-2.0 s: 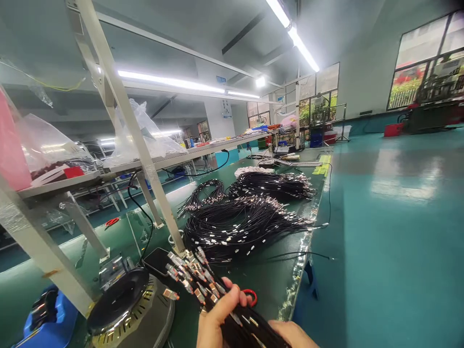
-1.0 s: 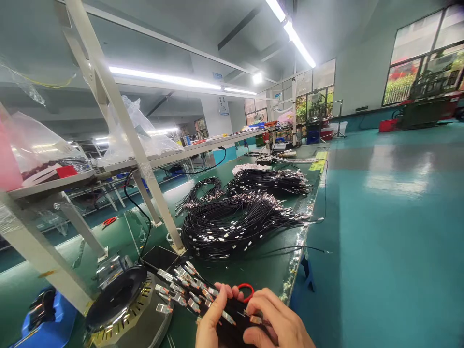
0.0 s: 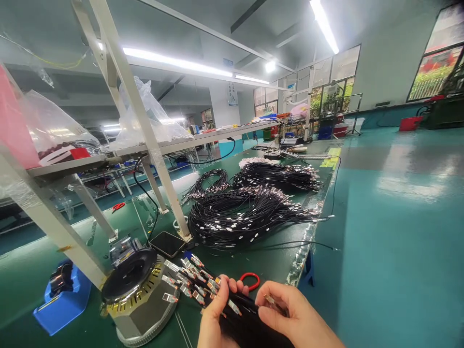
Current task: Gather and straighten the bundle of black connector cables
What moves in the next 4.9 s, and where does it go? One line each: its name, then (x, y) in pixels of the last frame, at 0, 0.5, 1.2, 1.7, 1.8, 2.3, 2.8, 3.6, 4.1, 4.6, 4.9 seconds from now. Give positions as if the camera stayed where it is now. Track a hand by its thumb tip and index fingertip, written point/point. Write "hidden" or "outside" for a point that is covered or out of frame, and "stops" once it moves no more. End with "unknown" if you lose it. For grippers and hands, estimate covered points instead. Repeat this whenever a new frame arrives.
bundle of black connector cables: (241, 319) (240, 317) (242, 329) (248, 318) (249, 314) (243, 328) (266, 310) (340, 270) (330, 271) (357, 280) (303, 278)
left hand: (230, 271)/(226, 282) (230, 273)/(232, 286) (233, 293)/(229, 280) (257, 318)/(238, 284) (259, 318)/(241, 285) (240, 294)/(231, 281) (270, 284)/(252, 267) (412, 232)/(339, 219) (397, 231)/(345, 217) (356, 240)/(314, 225) (341, 251)/(302, 233)
right hand: (258, 310)/(262, 314) (258, 324)/(253, 321) (239, 288)/(246, 299) (244, 264)/(244, 281) (244, 264)/(244, 281) (261, 300)/(253, 251) (295, 325)/(282, 310) (411, 295)/(399, 293) (430, 282)/(431, 290) (440, 288)/(399, 262) (298, 313)/(290, 296)

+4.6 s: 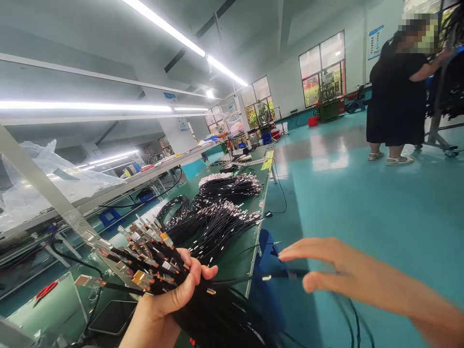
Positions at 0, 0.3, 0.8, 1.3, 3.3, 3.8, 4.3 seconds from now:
bundle of black connector cables: (207, 311) (205, 315) (194, 316) (185, 323) hidden (169, 318) (173, 241)
left hand: (204, 274)/(193, 265) (202, 286)/(192, 273) (177, 287)/(172, 282) (174, 292)/(169, 288) unknown
right hand: (293, 273)/(278, 259) outside/(218, 331) (230, 315)/(238, 312) (228, 277)/(233, 283) unknown

